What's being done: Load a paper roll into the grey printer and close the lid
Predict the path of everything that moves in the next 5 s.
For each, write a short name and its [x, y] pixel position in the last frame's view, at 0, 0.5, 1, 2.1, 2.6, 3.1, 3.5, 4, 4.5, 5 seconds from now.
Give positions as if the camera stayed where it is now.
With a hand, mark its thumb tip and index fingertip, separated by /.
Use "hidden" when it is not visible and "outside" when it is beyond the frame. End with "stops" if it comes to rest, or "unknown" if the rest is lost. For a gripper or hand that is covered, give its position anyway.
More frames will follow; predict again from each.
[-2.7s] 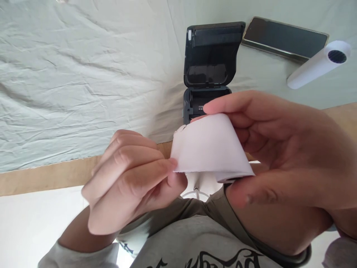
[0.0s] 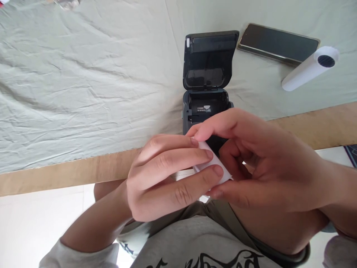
thick white paper roll with small core: [212, 165] [204, 186] [202, 176] [194, 183] [198, 170] [201, 167] [203, 159] [207, 158] [216, 94] [210, 106]
left hand: [206, 182]/[218, 169] [210, 196]/[209, 167] [212, 213]/[215, 149] [218, 220]/[218, 139] unknown
right hand: [197, 198]/[190, 153] [203, 217]/[198, 156] [202, 175]/[222, 160] [204, 169]/[201, 159] [206, 175]/[199, 162] [206, 165]/[209, 161] [205, 162]/[212, 156] [211, 156]/[215, 151] [218, 106]/[223, 92] [215, 101]/[215, 106]

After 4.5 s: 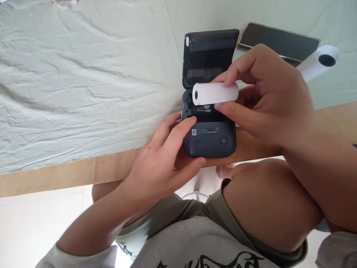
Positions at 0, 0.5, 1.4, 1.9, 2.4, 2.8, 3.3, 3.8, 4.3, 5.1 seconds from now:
grey portable printer with hinged lid: [209, 108] [209, 108] [209, 108] [209, 119] [208, 120] [207, 120] [208, 120] [209, 122] [209, 121] [209, 108]
thick white paper roll with small core: [215, 94] [210, 106] [209, 116] [210, 134] stops
left hand: [196, 154]/[194, 119] [196, 156]/[195, 119] [203, 171]/[206, 141] [202, 171]/[204, 140] [207, 170]/[198, 114] [202, 161]/[191, 113] [201, 157]/[186, 106] [210, 161]/[187, 108] [207, 160]/[191, 109] [203, 160]/[185, 110]
right hand: [217, 106]/[223, 92] [214, 101]/[215, 106] [230, 87]/[235, 69] [239, 79]/[243, 79] [212, 110]/[207, 91] [218, 106]/[209, 90] [226, 113]/[213, 88] [227, 115]/[216, 87] [227, 121]/[216, 82] [219, 84]/[223, 88]

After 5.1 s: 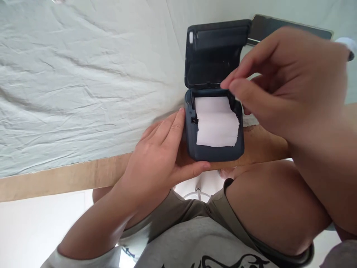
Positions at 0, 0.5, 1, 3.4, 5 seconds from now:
thick white paper roll with small core: [214, 109] [214, 114] [290, 46] [254, 83] [254, 83]
thin white paper roll with wide core: [348, 49] [348, 49] hidden [295, 72] [295, 71]
right hand: [225, 82]/[230, 87] [209, 119]/[211, 105] [274, 41]/[266, 60] [272, 86]/[298, 36] [285, 79]/[293, 38]

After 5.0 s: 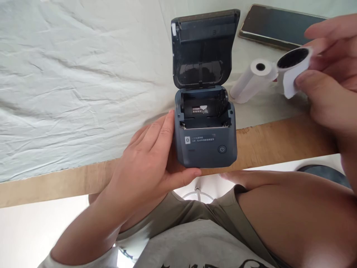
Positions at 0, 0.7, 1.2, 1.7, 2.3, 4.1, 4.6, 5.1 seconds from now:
grey portable printer with hinged lid: [205, 106] [205, 106] [205, 106] [205, 106] [205, 106] [206, 125] stops
thin white paper roll with wide core: [293, 69] [295, 73] [259, 82] [209, 96] [204, 120] [211, 140] stops
left hand: [199, 169]/[178, 110] [200, 169]/[180, 108] [201, 171]/[183, 109] [203, 173]/[182, 109] [200, 170]/[198, 117] [198, 170]/[192, 116] [189, 163]/[194, 121] [199, 168]/[183, 108]
right hand: [284, 77]/[292, 30] [261, 91]/[272, 71] unknown

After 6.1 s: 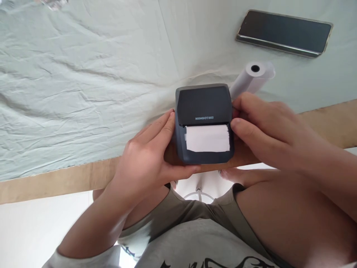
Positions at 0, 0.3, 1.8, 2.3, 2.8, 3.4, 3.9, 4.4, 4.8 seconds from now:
grey portable printer with hinged lid: [204, 123] [205, 118] [204, 106] stops
thick white paper roll with small core: [248, 80] [248, 80] [248, 80] [248, 80] [248, 80] [253, 79] [214, 92] [204, 102] [202, 116]
thin white paper roll with wide core: [208, 137] [208, 137] hidden [297, 63] stops
left hand: [201, 163]/[185, 116] [196, 158]/[181, 109] [199, 165]/[181, 113] [198, 163]/[179, 113] [196, 161]/[181, 112] [200, 164]/[184, 112] [200, 165]/[184, 112] [202, 166]/[182, 111] [198, 164]/[199, 119]
right hand: [231, 129]/[244, 130] [239, 104]/[254, 102] unknown

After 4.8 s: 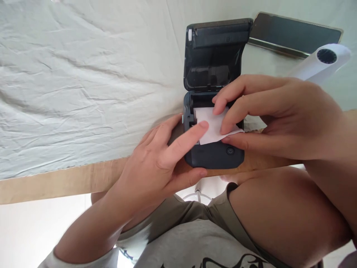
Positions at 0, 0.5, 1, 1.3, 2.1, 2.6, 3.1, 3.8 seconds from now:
grey portable printer with hinged lid: [214, 106] [214, 106] [214, 126] [214, 126] [214, 126] [215, 126] [216, 124] [215, 110]
thick white paper roll with small core: [213, 119] [215, 121] [217, 141] [217, 141] [217, 141] [217, 141] [217, 141] [214, 115]
left hand: [207, 169]/[208, 122] [200, 166]/[209, 152] [200, 166]/[208, 154] [203, 169]/[208, 131] [206, 170]/[192, 111] [207, 169]/[193, 111] [207, 169]/[189, 106] [208, 171]/[192, 108]
right hand: [219, 134]/[222, 140] [244, 79]/[241, 68] [243, 94]/[226, 55] [216, 114]/[205, 94] [239, 94]/[225, 87] [221, 107]/[215, 88] [218, 127]/[220, 87] [213, 98]/[219, 102]

